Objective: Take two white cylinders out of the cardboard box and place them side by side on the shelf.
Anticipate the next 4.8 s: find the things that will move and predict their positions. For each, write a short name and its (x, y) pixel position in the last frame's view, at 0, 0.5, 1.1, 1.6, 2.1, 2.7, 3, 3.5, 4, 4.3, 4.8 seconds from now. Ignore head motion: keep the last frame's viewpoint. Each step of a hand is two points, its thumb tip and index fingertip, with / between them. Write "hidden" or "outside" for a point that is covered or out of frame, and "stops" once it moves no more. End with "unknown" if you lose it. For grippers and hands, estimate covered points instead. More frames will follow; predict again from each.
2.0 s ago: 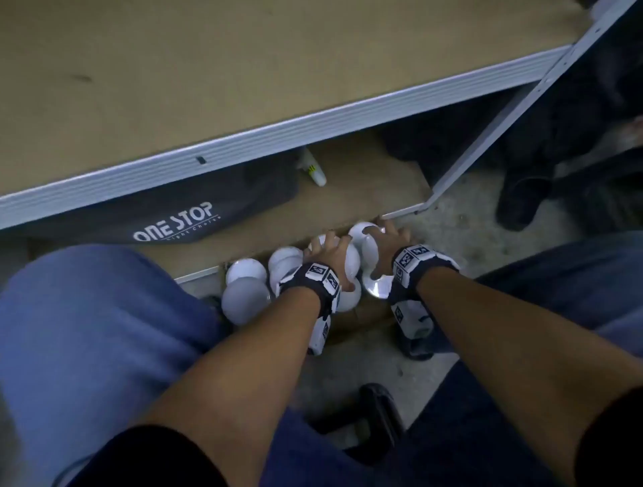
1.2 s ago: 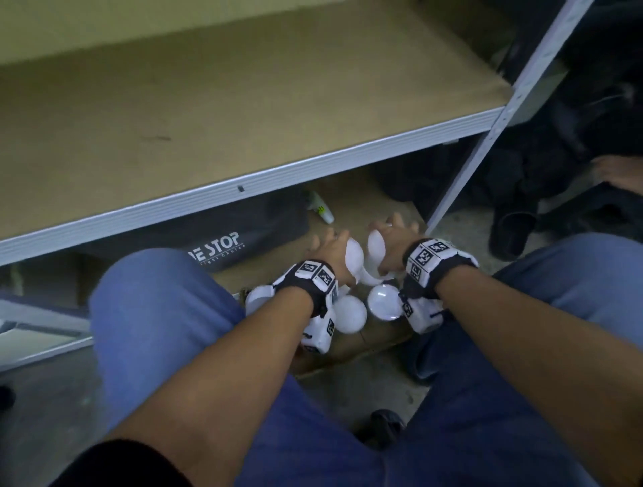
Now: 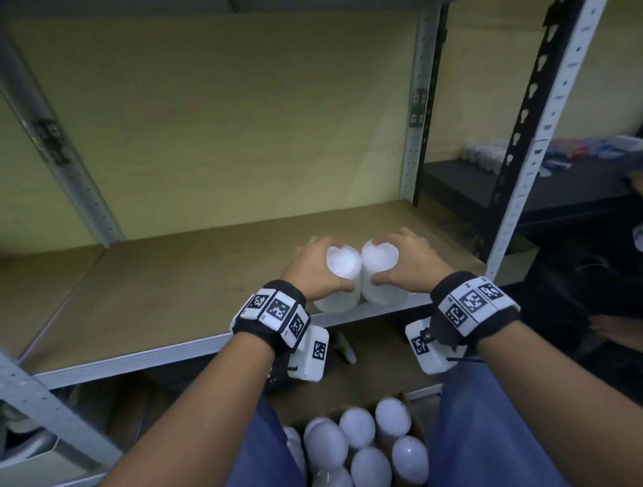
white cylinder: (340, 278) (332, 283) (333, 281) (332, 279) (334, 263) (340, 236) (343, 224) (344, 210) (342, 206) stops
white cylinder: (382, 272) (370, 276) (370, 275) (370, 273) (370, 256) (370, 231) (368, 220) (365, 205) stops
left hand: (354, 285)/(342, 248) (344, 285)/(332, 256) (335, 283)/(333, 266) (327, 274)/(334, 264) (331, 257)/(338, 248) (336, 227)/(341, 221) (339, 217)/(342, 212) (340, 201)/(343, 197) (342, 205)/(339, 189) (336, 222)/(334, 206) (309, 287)/(303, 261)
right hand: (369, 281)/(372, 242) (358, 277)/(359, 249) (373, 275)/(371, 262) (372, 270)/(370, 259) (370, 251)/(369, 244) (369, 224)/(370, 220) (369, 212)/(369, 208) (366, 198)/(367, 195) (365, 203)/(368, 192) (366, 216)/(368, 206) (348, 273)/(345, 255)

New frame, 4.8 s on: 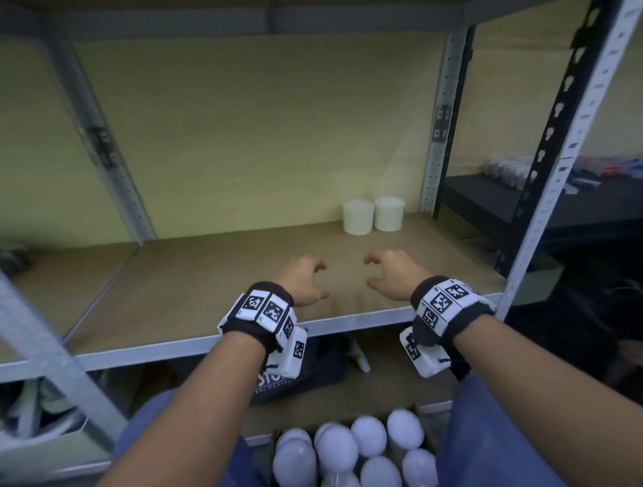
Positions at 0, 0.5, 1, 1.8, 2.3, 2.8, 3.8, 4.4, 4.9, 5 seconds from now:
white cylinder: (294, 464) (294, 464) (297, 454) (298, 452) (294, 397) (295, 345) (306, 285) (306, 285) (306, 284) (306, 279)
white cylinder: (337, 449) (337, 449) (332, 447) (329, 445) (332, 388) (340, 336) (340, 279) (340, 279) (339, 275) (339, 272)
left hand: (330, 291)/(325, 266) (306, 398)/(300, 376) (309, 479)/(297, 428) (308, 482)/(302, 434) (304, 418)/(299, 363) (309, 358)/(302, 305) (317, 286)/(306, 264) (306, 284)/(309, 274) (297, 277)/(309, 272) (298, 272)/(309, 267)
right hand: (368, 279)/(365, 262) (327, 381)/(329, 364) (328, 456)/(331, 415) (328, 475)/(322, 425) (326, 404)/(320, 356) (331, 352)/(325, 300) (327, 284)/(333, 261) (347, 278)/(342, 269) (350, 272)/(341, 264) (347, 269)/(340, 261)

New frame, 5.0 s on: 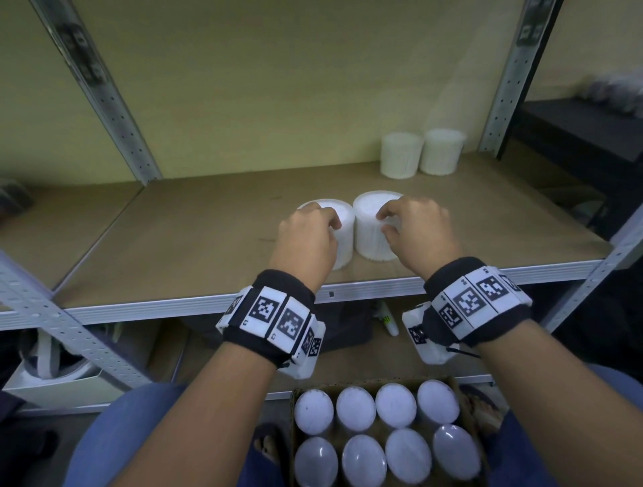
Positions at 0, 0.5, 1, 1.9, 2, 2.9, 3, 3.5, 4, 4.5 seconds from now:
white cylinder: (334, 233) (332, 204) (332, 183) (332, 167) (332, 166) (323, 167) stops
white cylinder: (378, 225) (368, 198) (361, 176) (360, 162) stops
white cylinder: (408, 456) (408, 456) (408, 456) (408, 456) (408, 456) (408, 456) (408, 456) (408, 456) (413, 456) (414, 441)
white cylinder: (456, 452) (456, 452) (456, 452) (456, 452) (456, 452) (456, 452) (456, 452) (456, 452) (448, 446) (449, 439)
left hand: (324, 223)/(339, 217) (322, 193)/(337, 189) (319, 169)/(331, 165) (325, 156)/(332, 150) (331, 158)/(330, 144) (418, 337)/(412, 318) (424, 364)/(420, 347) (416, 447)/(417, 417) outside/(421, 460) (434, 469)/(427, 422)
right hand: (390, 221)/(379, 210) (377, 191)/(369, 185) (374, 162)/(366, 160) (364, 165)/(361, 147) (363, 166)/(363, 142) (455, 345)/(452, 338) (457, 369)/(451, 363) (452, 443)/(453, 415) (439, 459)/(436, 423) (443, 453)/(439, 410)

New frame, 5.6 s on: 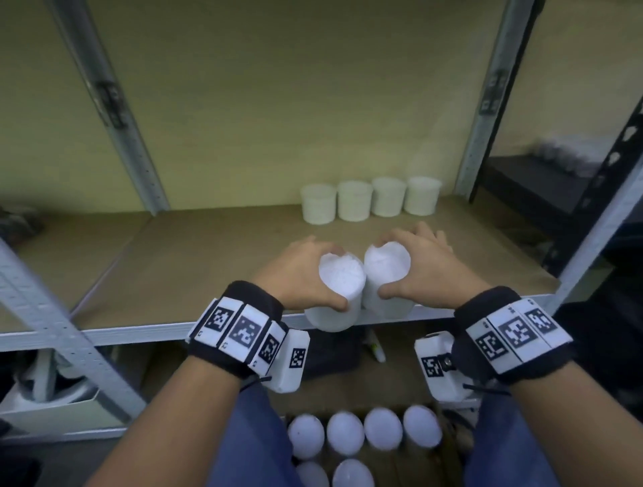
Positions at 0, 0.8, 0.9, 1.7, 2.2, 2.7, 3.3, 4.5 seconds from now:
white cylinder: (338, 289) (295, 277) (295, 277) (296, 278) (278, 262) (261, 243) (251, 223) (249, 203)
white cylinder: (387, 278) (337, 274) (337, 274) (340, 275) (318, 256) (296, 236) (282, 217) (277, 200)
left hand: (348, 306)/(347, 252) (306, 286)/(296, 256) (308, 284)/(298, 254) (286, 278)/(298, 266) (271, 261)/(282, 251) (254, 241)/(261, 231) (247, 220)/(252, 212) (252, 205)/(251, 192)
right hand: (377, 293)/(376, 244) (326, 281)/(325, 252) (327, 279)/(327, 251) (345, 272)/(341, 266) (323, 253)/(319, 249) (301, 231)/(298, 227) (284, 211)/(283, 208) (286, 201)/(282, 190)

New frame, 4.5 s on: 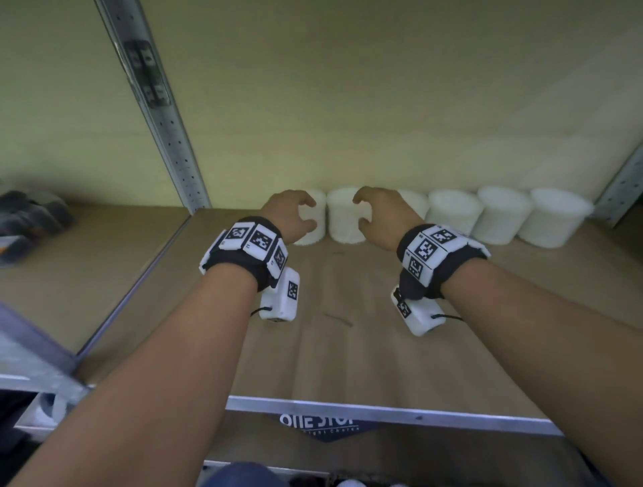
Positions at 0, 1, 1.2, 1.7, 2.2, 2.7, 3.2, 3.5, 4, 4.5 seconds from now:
white cylinder: outside outside outside outside outside outside outside outside (456, 416) (430, 368)
white cylinder: outside outside outside outside outside outside outside outside (571, 440) (507, 372)
left hand: (315, 221)/(313, 201) outside/(402, 466) outside outside outside outside outside outside/(483, 477) (512, 480)/(485, 356) (468, 395)/(447, 313)
right hand: (363, 219)/(356, 201) outside/(459, 465) outside outside outside outside outside outside/(509, 483) outside/(548, 349) (490, 387)/(488, 319)

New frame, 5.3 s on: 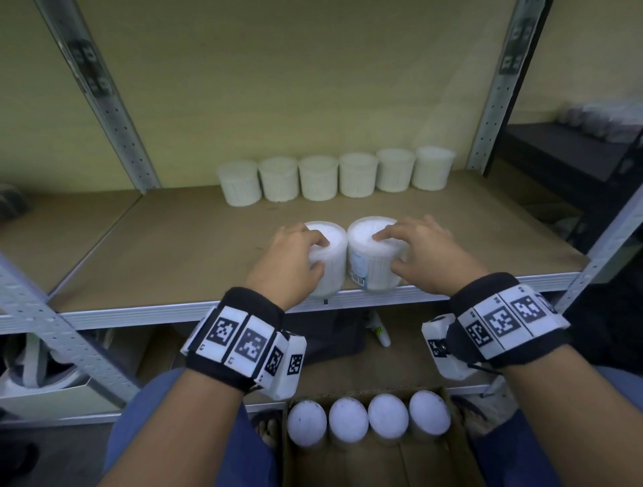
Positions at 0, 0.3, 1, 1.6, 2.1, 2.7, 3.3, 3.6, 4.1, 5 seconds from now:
white cylinder: (325, 258) (334, 249) (385, 218) (405, 194) (410, 189) (402, 189) stops
white cylinder: (374, 253) (382, 243) (429, 212) (443, 190) (445, 184) (449, 191) stops
white cylinder: (388, 416) (388, 416) (388, 416) (388, 416) (388, 416) (388, 416) (388, 416) (388, 416) (390, 417) (404, 402)
white cylinder: (429, 413) (429, 413) (429, 413) (429, 413) (429, 413) (429, 413) (429, 413) (429, 413) (425, 411) (435, 399)
left hand: (322, 256)/(329, 236) (331, 247)/(338, 232) (387, 210)/(394, 197) (404, 185)/(412, 175) (413, 185)/(416, 169) (437, 229)/(434, 208) (418, 388)/(409, 370) (401, 413)/(395, 383) (398, 442)/(403, 401) (406, 422)/(410, 380)
right hand: (393, 258)/(372, 233) (388, 245)/(381, 221) (433, 208)/(432, 194) (452, 185)/(452, 177) (455, 185)/(453, 169) (477, 240)/(478, 221) (449, 390)/(453, 379) (440, 406)/(441, 389) (423, 428)/(417, 391) (441, 420)/(432, 370)

